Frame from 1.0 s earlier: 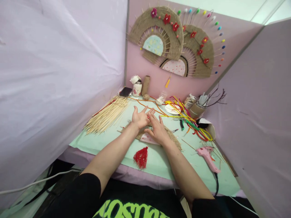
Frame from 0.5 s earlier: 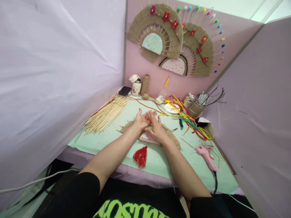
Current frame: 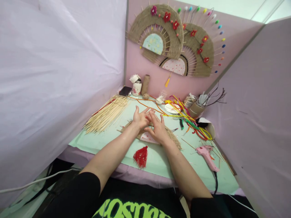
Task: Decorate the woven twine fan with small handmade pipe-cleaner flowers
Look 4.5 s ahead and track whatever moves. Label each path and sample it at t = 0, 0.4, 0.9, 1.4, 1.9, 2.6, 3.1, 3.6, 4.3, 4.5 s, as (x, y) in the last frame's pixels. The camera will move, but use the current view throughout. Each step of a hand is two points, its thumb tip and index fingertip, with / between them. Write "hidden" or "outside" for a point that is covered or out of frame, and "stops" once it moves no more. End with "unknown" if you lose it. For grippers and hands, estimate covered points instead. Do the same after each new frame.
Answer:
small pink clay petal: hidden hidden (149, 119) (151, 119) (153, 120) (160, 122) stops
left hand: (137, 105)/(151, 107) (138, 106)/(151, 107) (137, 106)/(151, 106) (139, 106)/(153, 107) (142, 105)/(154, 108) (151, 108)/(152, 111) (152, 111)/(153, 112) stops
right hand: (144, 128)/(148, 112) (144, 127)/(147, 112) (145, 127)/(149, 112) (146, 126)/(148, 113) (156, 118)/(158, 111) (162, 122)/(161, 117) (162, 123)/(160, 118) (162, 122)/(159, 118) (164, 123)/(159, 119) (164, 123)/(159, 120)

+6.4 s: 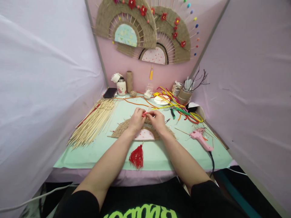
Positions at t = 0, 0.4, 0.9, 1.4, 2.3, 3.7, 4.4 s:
pink clay lump in clear plastic wrap: (144, 114) (143, 110) (137, 109) (137, 110) (138, 113) (147, 113) (148, 114)
left hand: (145, 115)/(147, 113) (145, 111)/(142, 108) (138, 108)/(139, 110) (137, 109)/(139, 109) (138, 110)/(140, 111) (149, 114)/(146, 110) (150, 115)/(147, 111)
right hand: (147, 113)/(147, 114) (156, 107)/(155, 108) (140, 119)/(138, 119) (144, 121)/(139, 120) (144, 122)/(138, 120) (153, 116)/(150, 115) (151, 115)/(150, 114)

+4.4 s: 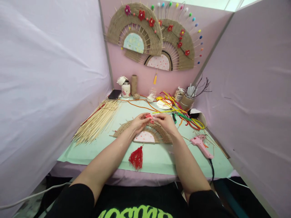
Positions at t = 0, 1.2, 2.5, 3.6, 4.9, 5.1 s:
pink clay lump in clear plastic wrap: (150, 117) (148, 117) hidden (135, 115) hidden hidden
small pink clay petal: hidden hidden (146, 120) (150, 115) (140, 118) (140, 118)
left hand: (152, 118)/(149, 114) (151, 118)/(148, 115) (139, 105)/(145, 103) (150, 114)/(149, 116) (136, 109)/(141, 106) (132, 108)/(141, 105)
right hand: (153, 118)/(152, 117) (152, 119)/(152, 121) (146, 121)/(145, 122) (152, 116)/(150, 114) (150, 118)/(147, 116) (143, 122)/(141, 115)

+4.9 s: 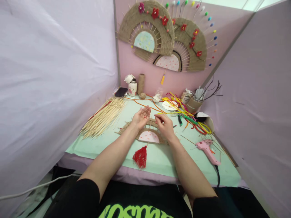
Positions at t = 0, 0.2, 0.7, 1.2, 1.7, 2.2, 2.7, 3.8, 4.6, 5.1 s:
left hand: (143, 108)/(147, 105) (139, 106)/(148, 104) (138, 106)/(151, 105) (133, 107)/(146, 106) (130, 107)/(143, 105) (132, 106)/(145, 106) (131, 106)/(144, 105) (138, 108)/(152, 107) (135, 107)/(148, 106) (133, 106)/(147, 105)
right hand: (156, 118)/(153, 116) (149, 122)/(148, 114) (145, 124)/(146, 114) (141, 130)/(141, 115) (141, 130)/(142, 114) (140, 131)/(141, 115) (140, 132)/(141, 115) (144, 126)/(144, 112) (142, 129)/(143, 114) (144, 128)/(143, 116)

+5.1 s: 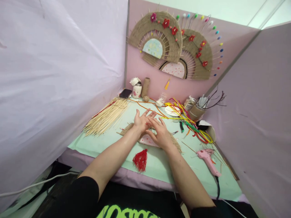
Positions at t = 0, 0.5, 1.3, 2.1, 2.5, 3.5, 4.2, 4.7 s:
small pink clay petal: hidden (150, 125) (159, 124) stops
left hand: (137, 108)/(150, 108) (142, 108)/(155, 110) (159, 125)/(160, 123) (156, 126)/(160, 126) (158, 126)/(161, 126) (154, 127)/(158, 126) stops
right hand: (146, 131)/(147, 118) (151, 125)/(150, 118) (165, 123)/(164, 117) (163, 125)/(163, 120) (163, 125)/(163, 121) (164, 127)/(162, 127) (165, 134)/(161, 126) (164, 134)/(159, 127)

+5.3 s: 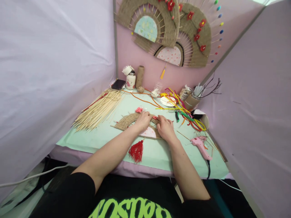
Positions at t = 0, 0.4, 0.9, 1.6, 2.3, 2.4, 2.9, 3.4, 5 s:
right hand: (160, 123)/(157, 116) (159, 123)/(157, 116) (158, 123)/(156, 114) (158, 124)/(155, 116) (156, 123)/(155, 114) (156, 123)/(155, 114) (157, 123)/(156, 114) (159, 120)/(157, 113) (166, 91)/(169, 92)

